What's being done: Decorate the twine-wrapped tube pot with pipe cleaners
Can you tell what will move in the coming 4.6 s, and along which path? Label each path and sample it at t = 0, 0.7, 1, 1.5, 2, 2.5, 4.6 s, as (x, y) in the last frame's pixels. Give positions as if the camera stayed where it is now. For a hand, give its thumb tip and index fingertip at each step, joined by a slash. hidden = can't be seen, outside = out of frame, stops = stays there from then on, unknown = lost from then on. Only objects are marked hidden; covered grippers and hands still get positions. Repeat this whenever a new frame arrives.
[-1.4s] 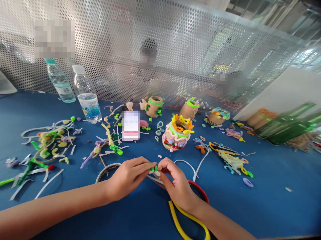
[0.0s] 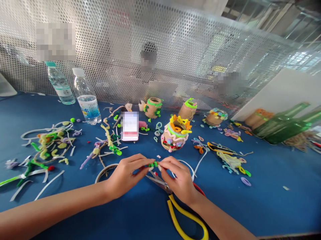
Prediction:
small bent green pipe cleaner: (154, 164) (164, 159) (163, 161) (159, 157) (154, 151) (151, 157) (166, 147)
left hand: (148, 166)/(156, 162) (159, 160)/(167, 158) (158, 161)/(166, 159) (154, 158)/(160, 150) (148, 153)/(155, 144) (148, 158)/(153, 151) (167, 148)/(163, 146)
right hand: (161, 167)/(156, 167) (168, 158)/(168, 159) (166, 160)/(164, 157) (161, 164)/(160, 150) (161, 157)/(164, 146) (153, 161)/(155, 150) (171, 142)/(184, 122)

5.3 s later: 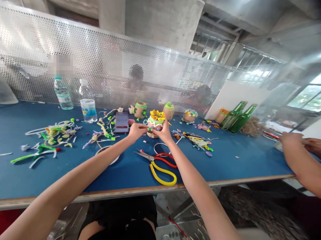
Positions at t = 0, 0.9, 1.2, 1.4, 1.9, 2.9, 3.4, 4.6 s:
right hand: (151, 130)/(161, 115) (151, 129)/(159, 116) (153, 131)/(161, 115) (163, 125)/(169, 113) (161, 124)/(159, 124) (164, 123)/(163, 123) (163, 123)/(163, 124) (155, 125)/(156, 128)

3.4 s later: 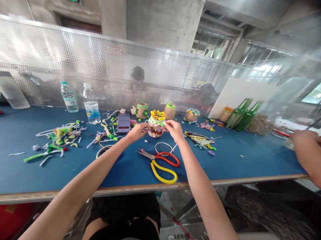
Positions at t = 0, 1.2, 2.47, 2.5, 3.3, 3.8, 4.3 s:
left hand: (148, 131)/(150, 131) (152, 129)/(154, 125) stops
right hand: (163, 123)/(163, 124) (155, 124)/(156, 127) (156, 124)/(156, 128) (156, 124)/(156, 127) (166, 124)/(166, 123) (154, 128)/(168, 115) (152, 127)/(169, 115)

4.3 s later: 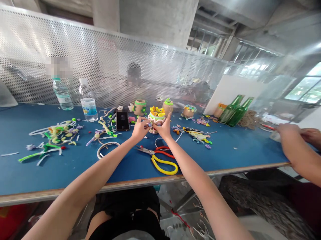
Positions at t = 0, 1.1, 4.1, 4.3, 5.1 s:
small bent green pipe cleaner: (151, 125) hidden (183, 140) stops
green pipe cleaner coil: (210, 142) (210, 142) (198, 139) (157, 146) (171, 138)
right hand: (151, 123)/(168, 111) (158, 120)/(166, 110) (196, 136)/(197, 135) (159, 143)/(161, 142) (177, 127)/(177, 125)

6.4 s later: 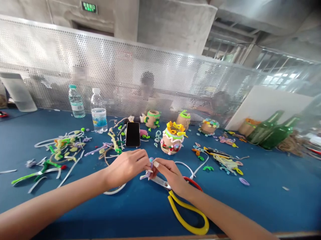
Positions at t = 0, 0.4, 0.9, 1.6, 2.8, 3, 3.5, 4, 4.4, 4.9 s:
lavender pipe cleaner strip: (146, 175) (148, 178) (151, 190) (168, 162) (153, 164) (152, 164) (151, 169) (156, 159) (150, 169) (150, 178)
left hand: (149, 165)/(146, 169) (145, 168)/(150, 170) (148, 176)/(149, 177) (136, 170)/(144, 173) (147, 170)/(154, 162) (151, 173)/(153, 160) (141, 160)/(144, 155) (127, 144)/(128, 137) (146, 167)/(149, 166) (146, 177)/(151, 178)
right hand: (152, 163)/(151, 175) (153, 165)/(155, 178) (151, 165)/(157, 181) (176, 151)/(174, 164) (154, 164)/(152, 174) (153, 167)/(149, 176) (155, 166)/(157, 180) (164, 162)/(169, 175) (156, 166)/(160, 181) (149, 174)/(151, 184)

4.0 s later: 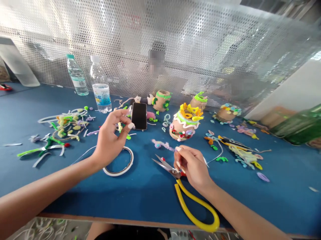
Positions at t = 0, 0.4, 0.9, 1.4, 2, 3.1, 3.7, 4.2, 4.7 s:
lavender pipe cleaner strip: (165, 145) (157, 156) (156, 165) (157, 152) (131, 113) (27, 157) (71, 170) (116, 185) (116, 185)
left hand: (132, 126)/(133, 117) (153, 155)/(156, 153) (153, 165)/(158, 166) (151, 157)/(159, 149) (121, 111)/(125, 111) (33, 149)/(48, 137) (67, 171)/(87, 144) (72, 162)/(86, 145) (87, 128)/(92, 129)
right hand: (175, 150)/(179, 164) (165, 154)/(168, 170) (157, 162)/(158, 172) (163, 152)/(161, 163) (164, 152)/(167, 154) (244, 229)/(244, 230) (79, 170)/(78, 154) (111, 163)/(105, 165) unknown

